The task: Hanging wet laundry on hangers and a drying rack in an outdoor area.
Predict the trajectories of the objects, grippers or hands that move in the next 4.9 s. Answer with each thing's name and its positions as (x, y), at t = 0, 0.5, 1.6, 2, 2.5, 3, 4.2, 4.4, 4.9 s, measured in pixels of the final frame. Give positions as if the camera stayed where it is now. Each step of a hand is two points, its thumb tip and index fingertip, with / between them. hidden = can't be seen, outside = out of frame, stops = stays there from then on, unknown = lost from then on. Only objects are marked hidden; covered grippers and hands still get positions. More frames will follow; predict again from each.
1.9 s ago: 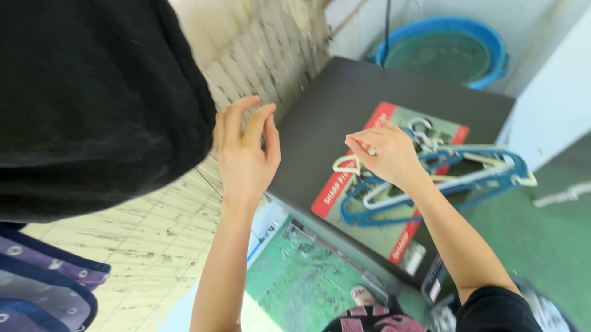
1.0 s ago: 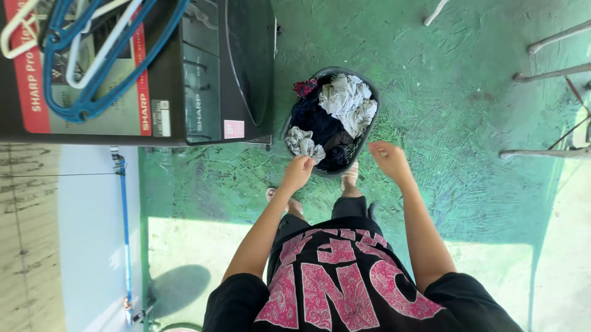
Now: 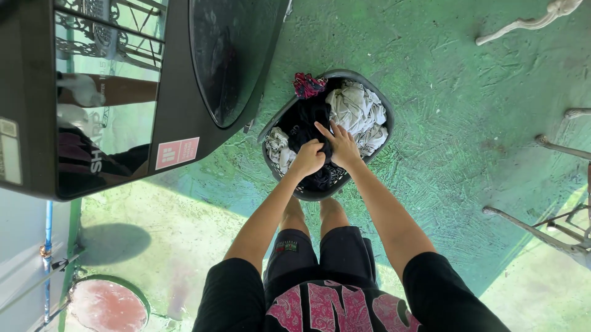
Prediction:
black T-shirt with green print: (312, 134) (329, 147) (336, 136) (332, 134) (339, 140) (345, 177) (310, 164) (315, 150) (326, 164)
left hand: (317, 155)/(317, 153) (317, 179)/(315, 169) (312, 186)/(298, 183) (289, 210)/(280, 192) (259, 219)/(255, 202) (341, 245)/(340, 243) (262, 298)/(240, 292) (257, 267)/(247, 261) (304, 277)/(288, 267)
right hand: (331, 151)/(320, 122) (359, 179)/(345, 157) (381, 145)/(376, 146) (417, 151)/(409, 131) (394, 168)/(390, 143) (359, 251)/(330, 225) (349, 187)/(364, 160) (357, 188)/(364, 171) (360, 189)/(352, 183)

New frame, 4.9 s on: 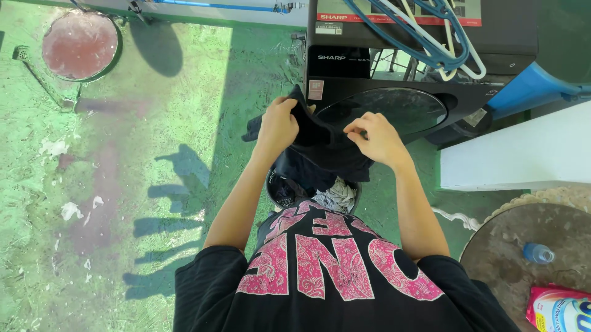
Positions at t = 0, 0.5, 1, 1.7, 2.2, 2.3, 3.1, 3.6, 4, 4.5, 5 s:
black T-shirt with green print: (321, 148) (311, 146) (313, 151) (308, 138) (320, 157) (305, 157) (316, 135) (335, 105) (314, 151) (308, 134) (304, 140)
left hand: (290, 116)/(295, 105) (367, 171)/(369, 167) (284, 119)/(284, 112) (252, 116)/(279, 110) (244, 144)/(254, 142) (231, 139)/(243, 132) (258, 100)/(321, 101) (320, 184)/(299, 174) (284, 96)/(314, 101) (207, 102)/(237, 107) (293, 126)/(294, 110)
right hand: (351, 139)/(350, 136) (319, 132)/(314, 124) (307, 142)/(299, 122) (330, 126)/(318, 121) (366, 130)/(353, 132) (366, 146)/(355, 153) (343, 142)/(332, 139) (369, 84)/(344, 77) (353, 117)/(361, 118) (392, 110)/(375, 107) (357, 122)/(352, 118)

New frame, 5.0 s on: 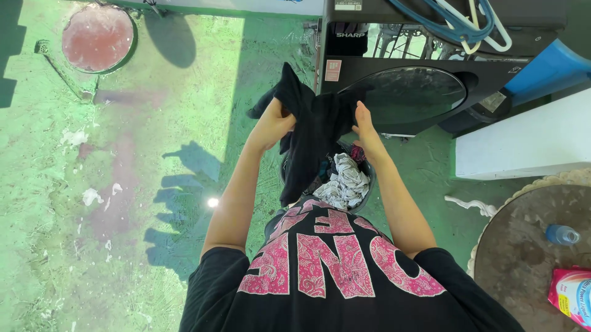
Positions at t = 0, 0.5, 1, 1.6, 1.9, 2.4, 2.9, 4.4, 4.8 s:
black T-shirt with green print: (309, 129) (331, 129) (308, 105) (298, 138) (267, 148) (293, 133) (297, 138) (258, 124) (237, 120)
blue plastic hanger: (443, 20) (443, 20) (443, 20) (443, 20) (443, 20) outside (320, 60) (344, 24) (331, 49)
left hand: (297, 115)/(298, 98) (277, 138)/(269, 112) (224, 87)/(222, 79) (261, 93)/(260, 89) (258, 100)/(259, 98) (290, 82)/(288, 78) (293, 91)/(293, 91) (223, 50)/(242, 35) (220, 33)/(237, 15)
right hand: (364, 109)/(358, 106) (372, 107)/(373, 96) (370, 94)/(370, 76) (427, 31)/(438, 17) (459, 24)/(474, 13) outside (314, 136)/(316, 112) (311, 88)/(305, 80) (284, 93)/(272, 87)

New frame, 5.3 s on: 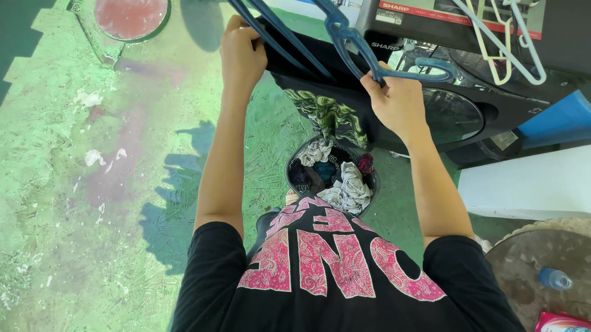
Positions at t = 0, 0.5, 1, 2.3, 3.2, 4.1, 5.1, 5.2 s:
black T-shirt with green print: (323, 97) (347, 115) (327, 115) (368, 132) (250, 121) (195, 135) (140, 90) (118, 75)
blue plastic hanger: (323, 41) (349, 66) (350, 71) (374, 101) (214, 69) (163, 90) (76, 10) outside
left hand: (256, 39)/(265, 28) (303, 60)/(309, 50) (254, 39)/(300, 56) (333, 85)/(323, 87) (165, 96)/(146, 102) (42, 157)/(42, 150) outside outside
right hand: (362, 82)/(370, 81) (409, 89)/(409, 78) (393, 96)/(406, 81) (392, 78)/(388, 86) (308, 19)/(334, 25) (237, 47)/(230, 34) outside outside

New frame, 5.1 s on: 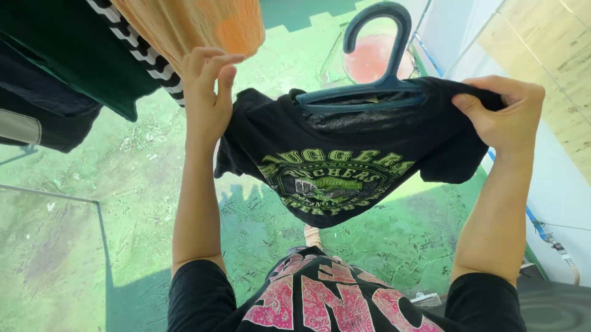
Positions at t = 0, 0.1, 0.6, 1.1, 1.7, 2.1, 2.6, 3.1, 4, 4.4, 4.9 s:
black T-shirt with green print: (337, 161) (337, 139) (308, 106) (313, 73) outside outside outside outside hidden hidden hidden
blue plastic hanger: (369, 94) (361, 66) (297, 30) outside outside outside outside outside hidden hidden hidden
left hand: (245, 70)/(244, 57) (258, 77)/(254, 59) (225, 50)/(217, 47) outside outside outside outside (302, 6)/outside (406, 253)/(408, 258) outside outside
right hand: (459, 96)/(464, 89) (452, 77)/(458, 69) (419, 49)/(423, 33) outside outside outside outside outside (400, 305)/(398, 300) outside outside

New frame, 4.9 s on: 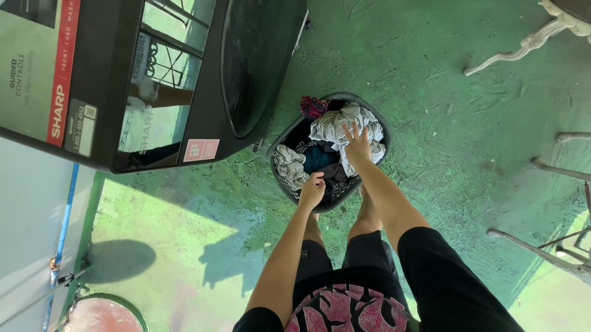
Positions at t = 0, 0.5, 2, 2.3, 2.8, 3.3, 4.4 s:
off-white garment: (338, 126) (332, 140) (341, 162) (325, 146) (293, 167) (271, 210) (286, 211)
white plastic hanger: hidden hidden hidden hidden (110, 52) (141, 35) (363, 255)
left hand: (325, 179)/(323, 172) (311, 146)/(314, 143) (332, 228)/(340, 205) (331, 279)/(314, 267) (288, 281)/(284, 277) (253, 304)/(242, 292) (262, 324)/(262, 290)
right hand: (350, 153)/(351, 151) (354, 160)/(347, 147) (376, 254)/(347, 219) (353, 203)/(351, 197) (216, 40)/outside (239, 52)/(227, 3) (295, 252)/(266, 267)

